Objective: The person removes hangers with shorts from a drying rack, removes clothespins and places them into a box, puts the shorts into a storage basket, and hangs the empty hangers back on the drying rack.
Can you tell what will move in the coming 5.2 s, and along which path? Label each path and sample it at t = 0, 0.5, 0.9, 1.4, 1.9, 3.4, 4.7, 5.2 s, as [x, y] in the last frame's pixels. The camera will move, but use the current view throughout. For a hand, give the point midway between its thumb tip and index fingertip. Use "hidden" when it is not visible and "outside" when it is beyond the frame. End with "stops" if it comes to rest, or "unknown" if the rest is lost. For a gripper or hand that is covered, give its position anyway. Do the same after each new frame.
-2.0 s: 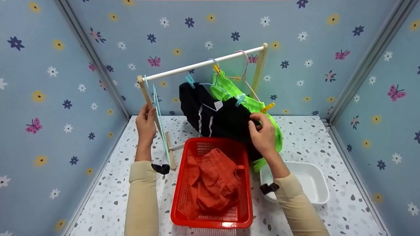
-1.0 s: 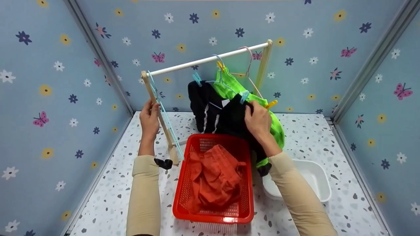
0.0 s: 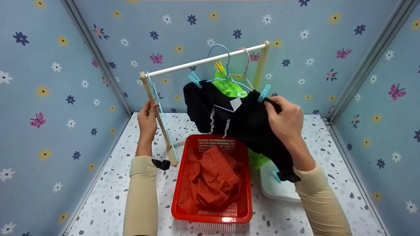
black shorts with white drawstring: [236, 122] [242, 145] [242, 153] [245, 155] [232, 167] [222, 193] stops
blue wire hanger: [228, 90] [233, 116] [235, 127] [243, 124] [230, 143] [222, 168] [226, 168] [227, 169]
turquoise clothespin: [264, 93] [276, 116] [280, 126] [293, 124] [273, 136] [255, 167] [278, 164] [297, 164]
turquoise clothespin: [195, 80] [190, 108] [189, 121] [189, 119] [182, 141] [182, 166] [187, 166] [188, 166]
left hand: [149, 98] [149, 99] [150, 98] [136, 105] [159, 146] [161, 176] [168, 177] [170, 177]
right hand: [262, 99] [272, 121] [277, 131] [286, 128] [269, 140] [253, 162] [280, 160] [295, 158]

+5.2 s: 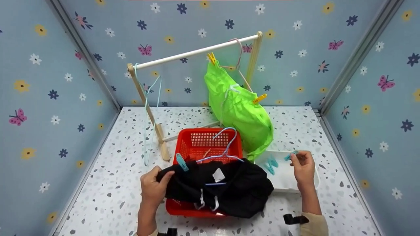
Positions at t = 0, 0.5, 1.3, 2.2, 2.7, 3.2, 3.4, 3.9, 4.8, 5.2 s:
black shorts with white drawstring: [218, 187] [218, 187] [218, 188] [218, 188] [219, 187] [218, 186] [218, 187] [224, 191] [226, 191] [228, 189]
blue wire hanger: [221, 163] [221, 164] [221, 163] [221, 164] [223, 160] [229, 160] [233, 161] [250, 164] [255, 164] [254, 164]
turquoise clothespin: [291, 156] [288, 151] [277, 156] [279, 164] stops
turquoise clothespin: [182, 162] [182, 162] [182, 163] [182, 163] [185, 157] [191, 157] [197, 157] [219, 164] [228, 168] [244, 162]
left hand: [163, 173] [164, 174] [165, 173] [159, 174] [163, 169] [168, 169] [174, 168] [192, 173] [197, 174] [197, 172]
right hand: [288, 150] [282, 144] [275, 150] [277, 142] [292, 147] [261, 149] [239, 154] [215, 159] [226, 164] [244, 159]

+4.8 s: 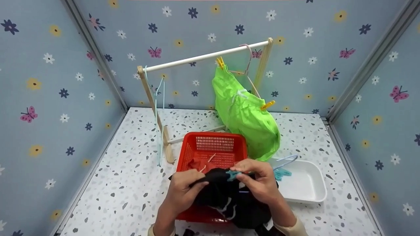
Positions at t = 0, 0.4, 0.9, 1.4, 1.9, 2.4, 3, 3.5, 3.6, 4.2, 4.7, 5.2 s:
blue wire hanger: [261, 172] [260, 172] [257, 174] [257, 176] [253, 176] [251, 175] [248, 175] stops
turquoise clothespin: [234, 175] [251, 170] [266, 179] [295, 166] [304, 157] [299, 158] [295, 160] [296, 166] [296, 166] [289, 180] stops
left hand: [202, 180] [202, 178] [197, 176] [195, 177] [192, 178] [190, 178] [187, 179] stops
right hand: [232, 171] [251, 166] [264, 175] [290, 164] [300, 150] [294, 152] [287, 157] [286, 161] [287, 161] [287, 163] [286, 158] [280, 160]

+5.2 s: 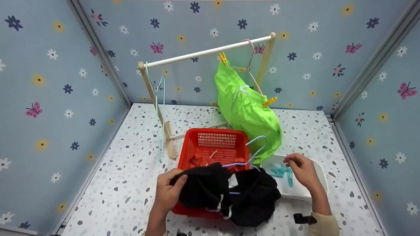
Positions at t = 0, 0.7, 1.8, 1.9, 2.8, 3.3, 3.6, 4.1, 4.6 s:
black shorts with white drawstring: [228, 193] [227, 194] [229, 191] [229, 191] [230, 191] [227, 188] [228, 186] [226, 184] [223, 181]
blue wire hanger: [245, 170] [244, 171] [225, 167] [224, 168] [218, 170] [208, 170] [205, 168] [198, 163] [198, 160]
left hand: [184, 174] [181, 175] [185, 171] [187, 173] [184, 176] [175, 176] [172, 175] [165, 173] [167, 168]
right hand: [282, 157] [258, 174] [250, 163] [247, 163] [248, 166] [263, 160] [267, 158] [268, 155] [259, 154]

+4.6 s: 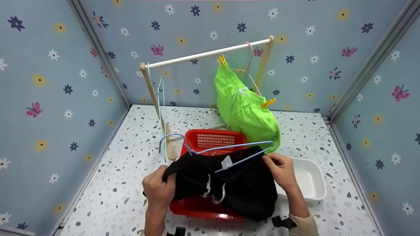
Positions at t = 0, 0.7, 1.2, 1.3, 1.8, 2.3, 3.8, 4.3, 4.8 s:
black shorts with white drawstring: [223, 181] [216, 173] [213, 177] [212, 178] [214, 177] [213, 180] [215, 176] [217, 170] [217, 171]
blue wire hanger: [198, 160] [197, 152] [212, 151] [212, 150] [219, 154] [227, 160] [267, 165] [272, 152] [268, 151]
left hand: [167, 168] [168, 163] [182, 161] [184, 161] [192, 160] [197, 163] [202, 148] [196, 150] [187, 148]
right hand: [258, 155] [229, 140] [221, 150] [225, 153] [263, 163] [283, 157] [314, 176] [316, 172] [309, 170]

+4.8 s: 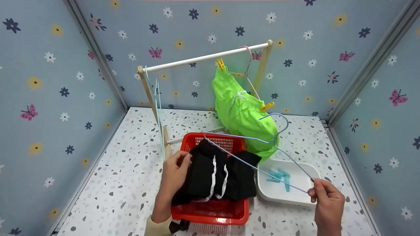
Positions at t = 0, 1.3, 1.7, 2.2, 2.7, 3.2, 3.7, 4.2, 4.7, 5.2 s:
blue wire hanger: [266, 156] [231, 127] [219, 116] [210, 106] [194, 107] [183, 108] [177, 111] [171, 109] stops
left hand: [185, 152] [135, 70] [141, 70] [141, 70] [140, 70] [139, 69] [139, 70] [140, 70] [135, 79] [178, 157]
right hand: [308, 175] [264, 160] [244, 144] [225, 126] [206, 123] [196, 126] [192, 132] [199, 140] [216, 153] [240, 156]

